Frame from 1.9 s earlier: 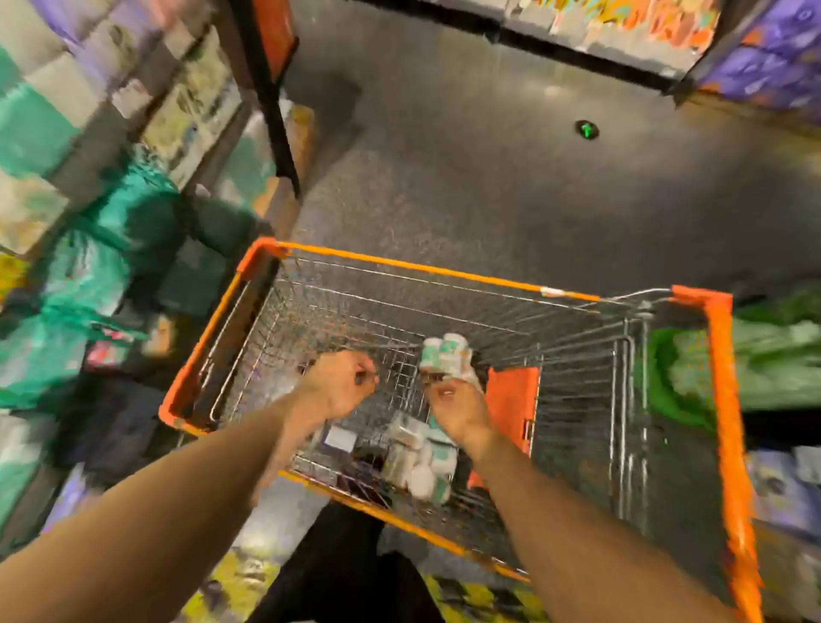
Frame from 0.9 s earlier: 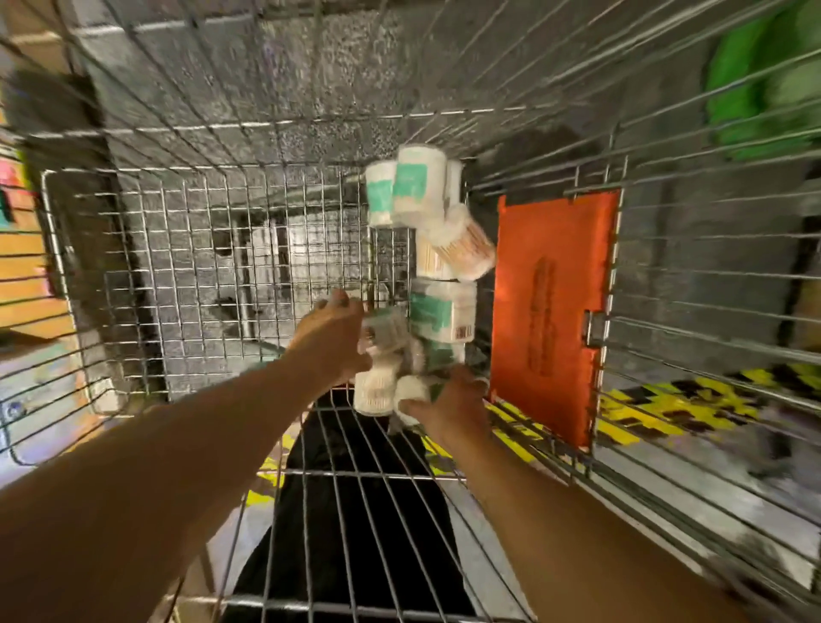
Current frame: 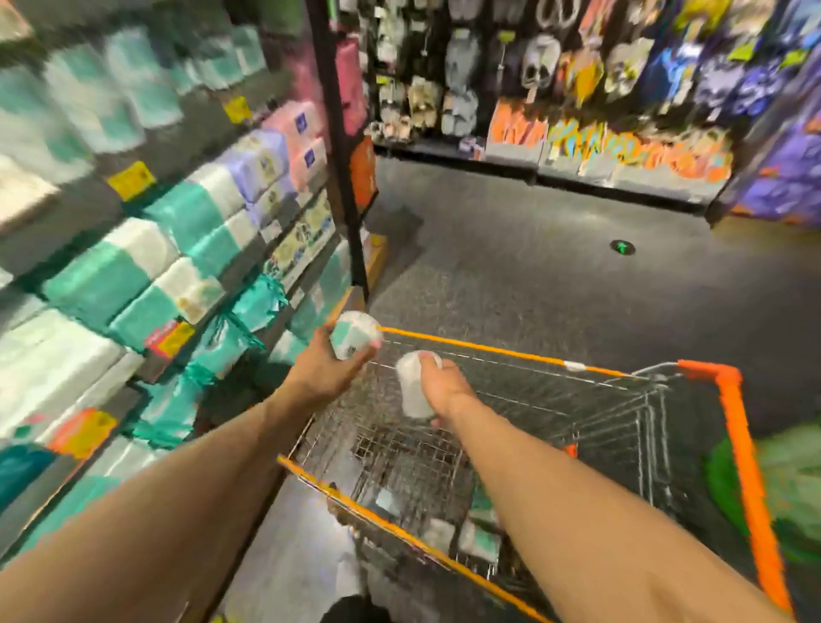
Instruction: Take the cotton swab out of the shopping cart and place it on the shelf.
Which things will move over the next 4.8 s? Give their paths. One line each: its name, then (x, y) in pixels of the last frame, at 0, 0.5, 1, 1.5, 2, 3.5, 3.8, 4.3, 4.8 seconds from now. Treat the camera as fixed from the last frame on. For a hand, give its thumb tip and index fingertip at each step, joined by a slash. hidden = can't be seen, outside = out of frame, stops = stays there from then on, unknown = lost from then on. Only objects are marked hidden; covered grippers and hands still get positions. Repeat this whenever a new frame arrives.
cotton swab tub with teal label: (355, 335) outside outside outside outside outside outside outside outside
cotton swab tub with teal label: (416, 383) (123, 317) outside outside outside outside outside outside outside
left hand: (378, 341)/(350, 342) (6, 317)/outside outside outside outside outside outside outside outside
right hand: (422, 351)/(427, 371) (99, 262)/(138, 301) outside outside outside outside outside outside outside

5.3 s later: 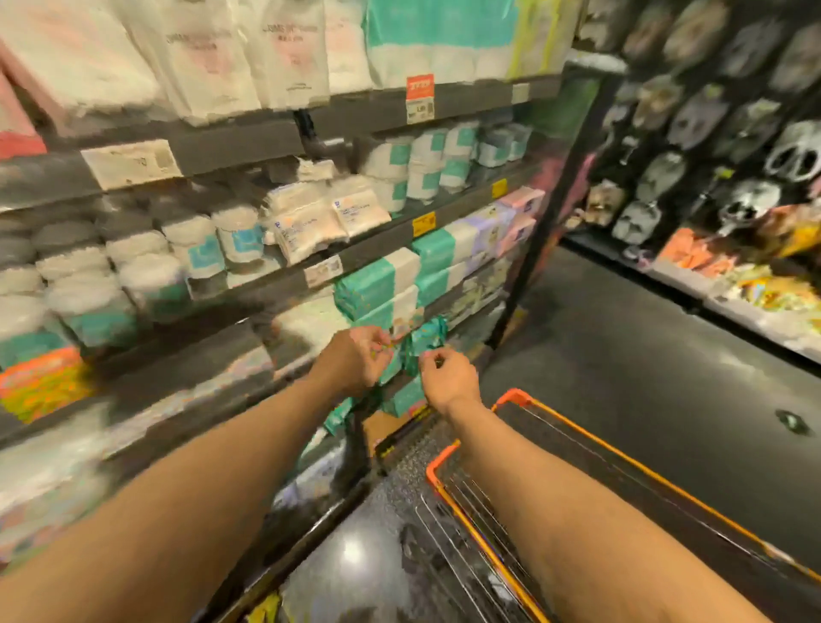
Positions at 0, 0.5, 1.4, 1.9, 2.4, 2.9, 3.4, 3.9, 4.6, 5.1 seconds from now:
cotton swab tub with teal label: hidden outside outside outside (589, 553) (635, 479) (523, 384) (259, 273) (205, 233) (218, 258)
cotton swab tub with teal label: hidden hidden (635, 622) (630, 600) (639, 588) (649, 504) (548, 367) (336, 269) (262, 226) (265, 241)
left hand: (390, 353)/(384, 358) (616, 533)/(610, 527) outside/(542, 619) outside/(559, 605) (597, 564)/(584, 532) (638, 485)/(597, 439) (511, 381)/(474, 335) (281, 283)/(239, 242) (219, 250)/(203, 207) (223, 269)/(218, 240)
right hand: (426, 355)/(423, 363) (671, 567)/(655, 578) outside (621, 602)/(657, 597) (636, 574)/(658, 591) (662, 488)/(675, 502) (554, 354)/(567, 353) (337, 233)/(359, 242) (241, 215)/(268, 202) (247, 247)/(262, 213)

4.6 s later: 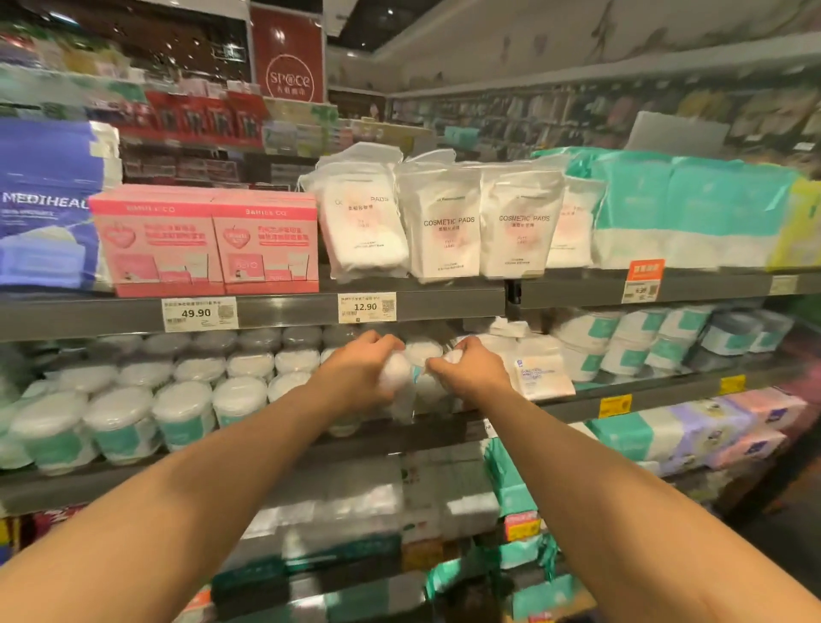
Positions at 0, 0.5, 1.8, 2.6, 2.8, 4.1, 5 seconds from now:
cotton swab tub with teal label: (394, 378) (396, 396) (404, 401) hidden hidden hidden hidden
cotton swab tub with teal label: (443, 376) (436, 388) (430, 394) stops
left hand: (399, 392)/(401, 348) (395, 405)/(401, 375) (416, 376)/(425, 369) outside outside outside outside
right hand: (428, 361)/(454, 351) (422, 388)/(445, 357) (466, 366)/(467, 382) outside outside outside outside

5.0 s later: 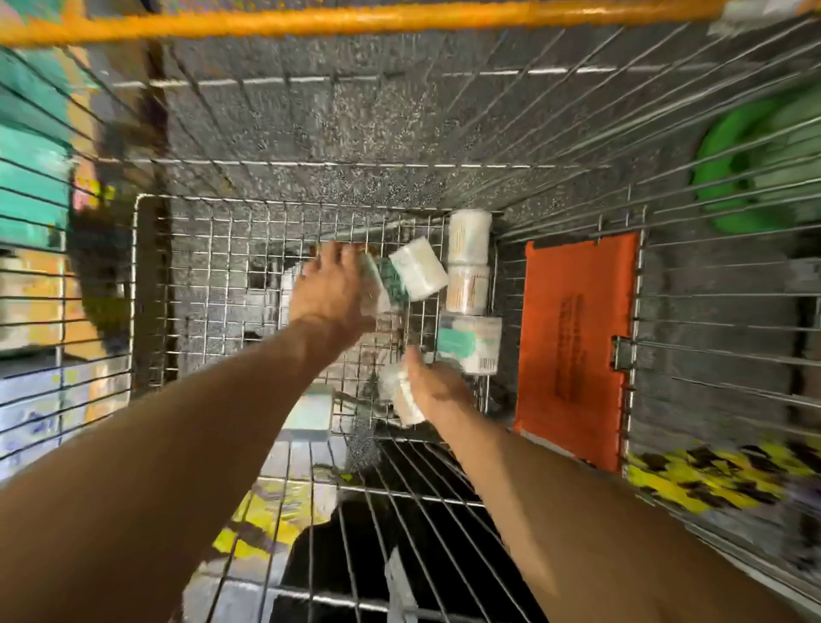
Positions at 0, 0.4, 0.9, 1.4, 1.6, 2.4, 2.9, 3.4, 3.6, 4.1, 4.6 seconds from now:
cotton swab tub with teal label: (376, 284) (197, 276) hidden hidden hidden hidden hidden hidden hidden hidden hidden
cotton swab tub with teal label: (404, 392) (315, 384) hidden hidden hidden hidden hidden hidden hidden hidden hidden
left hand: (373, 321)/(352, 244) (230, 334)/(135, 223) unknown
right hand: (410, 341)/(415, 387) (358, 295)/(369, 333) unknown

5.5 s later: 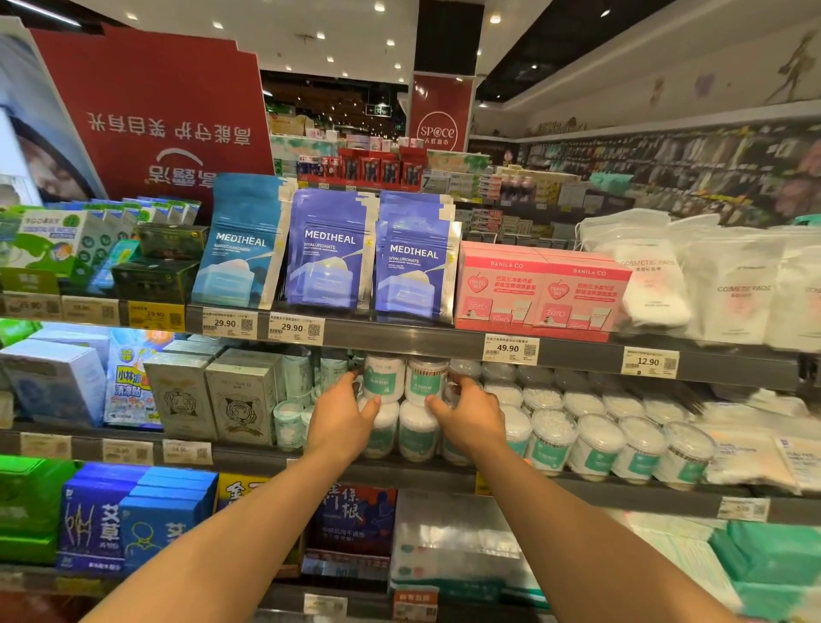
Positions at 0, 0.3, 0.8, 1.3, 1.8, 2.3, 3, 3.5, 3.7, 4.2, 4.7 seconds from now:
cotton swab tub with teal label: (382, 378) (387, 379) (383, 375) (366, 383) (364, 378) (362, 381) (375, 386) (379, 382) (377, 382) (382, 385) (424, 424)
left hand: (377, 394)/(355, 371) (390, 397)/(366, 368) (402, 398)/(372, 375) (382, 416)/(352, 380) (370, 384)/(346, 353) (367, 382)/(343, 352) (387, 411)/(359, 374) (382, 409)/(365, 370) (383, 414)/(361, 370) (385, 392)/(372, 381) outside
right hand: (429, 394)/(449, 387) (452, 403)/(468, 392) (421, 401)/(446, 397) (405, 392)/(435, 387) (408, 402)/(439, 388) (413, 403)/(440, 386) (412, 418)/(442, 386) (413, 411)/(441, 390) (414, 410)/(443, 392) (469, 414)/(477, 398) outside

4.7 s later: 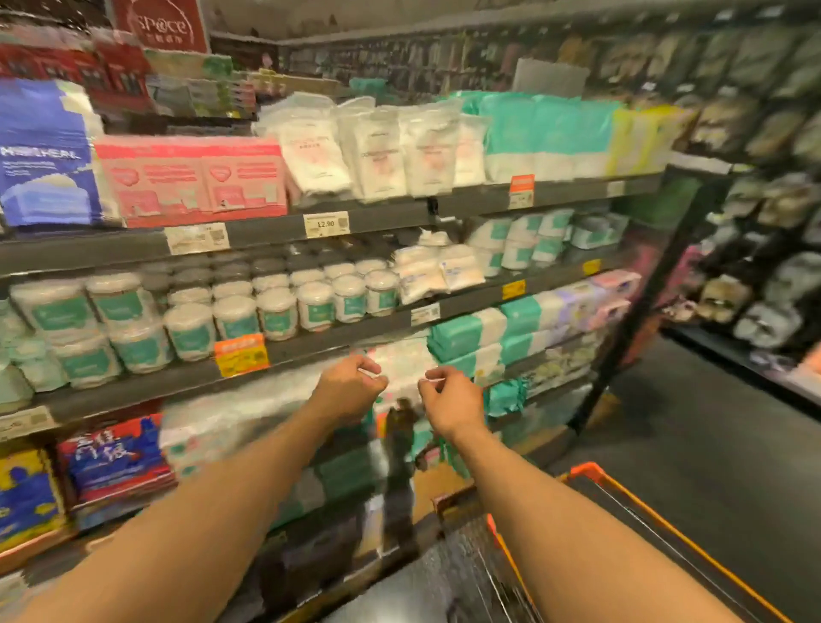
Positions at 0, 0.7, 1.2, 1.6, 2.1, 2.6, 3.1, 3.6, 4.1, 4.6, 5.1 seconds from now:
cotton swab tub with teal label: hidden hidden outside outside outside outside (648, 498) (406, 332) (161, 305) (163, 289) (178, 292)
cotton swab tub with teal label: hidden hidden outside outside outside outside (734, 572) (481, 347) (262, 304) (241, 281) (237, 282)
left hand: (388, 382)/(379, 381) outside/(708, 622) outside outside outside outside (693, 517)/(638, 505) (408, 309)/(388, 318) (188, 295)/(155, 297) (193, 289)/(151, 280) (204, 299)/(162, 288)
right hand: (420, 381)/(424, 382) outside outside outside outside outside (704, 567)/(742, 584) (489, 328)/(509, 324) (232, 290)/(287, 276) (212, 285)/(260, 261) (217, 293)/(248, 263)

